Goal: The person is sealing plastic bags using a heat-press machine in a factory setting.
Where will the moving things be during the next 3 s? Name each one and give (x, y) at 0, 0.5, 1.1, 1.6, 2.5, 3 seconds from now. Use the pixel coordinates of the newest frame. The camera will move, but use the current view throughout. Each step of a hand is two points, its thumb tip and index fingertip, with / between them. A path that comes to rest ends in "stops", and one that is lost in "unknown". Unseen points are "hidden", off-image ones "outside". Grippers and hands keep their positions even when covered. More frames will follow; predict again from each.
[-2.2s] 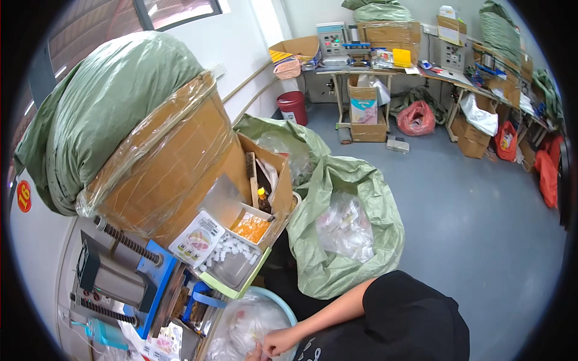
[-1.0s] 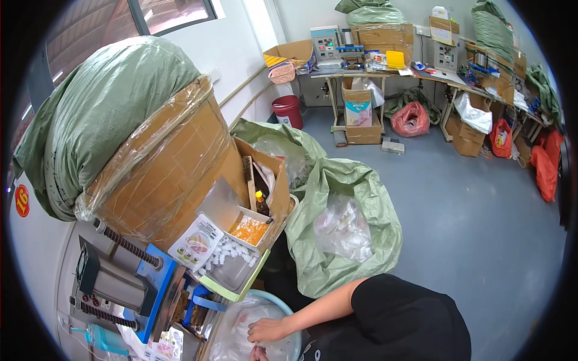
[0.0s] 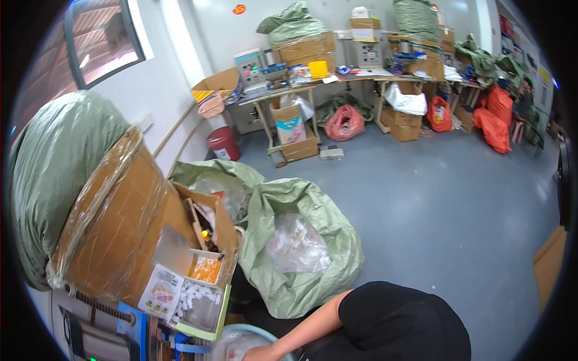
filled translucent plastic bag: (242, 348) (242, 351) (242, 355) (245, 360) outside (270, 359)
right hand: outside outside outside outside outside (236, 310)/(236, 336)

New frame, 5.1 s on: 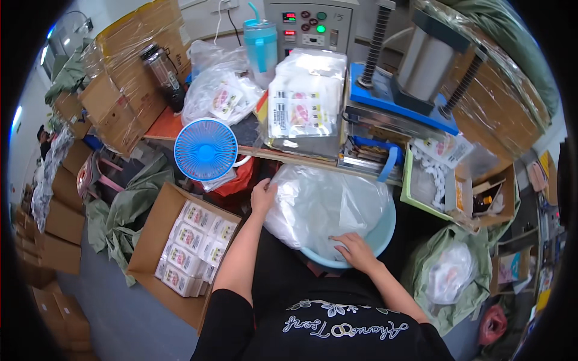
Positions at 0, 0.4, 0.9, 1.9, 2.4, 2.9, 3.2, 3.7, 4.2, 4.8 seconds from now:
clear plastic liner bag: (323, 208) (325, 208) (325, 206) (329, 218) (331, 216) (329, 218) (327, 216) (332, 217) (323, 231) (326, 217)
left hand: (273, 184)/(268, 180) (284, 176)/(281, 174) (324, 228)/(323, 229) (291, 222)/(271, 219) (273, 216)/(279, 217) (268, 226)/(268, 227) (261, 211)/(265, 211) (299, 210)/(272, 192) (299, 215)/(274, 195) (292, 205)/(264, 193)
right hand: (339, 246)/(337, 239) (341, 251)/(341, 249) (341, 235)/(337, 233) (357, 284)/(359, 281) (380, 255)/(378, 250) (388, 208)/(392, 208) (382, 214)/(391, 202) (386, 210)/(395, 198) (339, 256)/(336, 253) (339, 215)/(338, 211)

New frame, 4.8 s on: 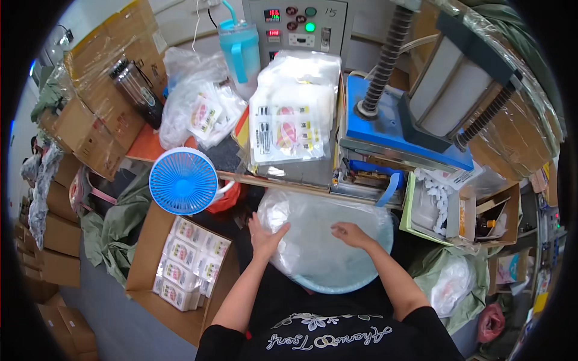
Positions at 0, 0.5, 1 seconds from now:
left hand: (284, 226)/(255, 213) (277, 110)/(265, 94) (297, 116)/(292, 94)
right hand: (334, 232)/(334, 227) (340, 254)/(337, 249) (343, 256)/(340, 251)

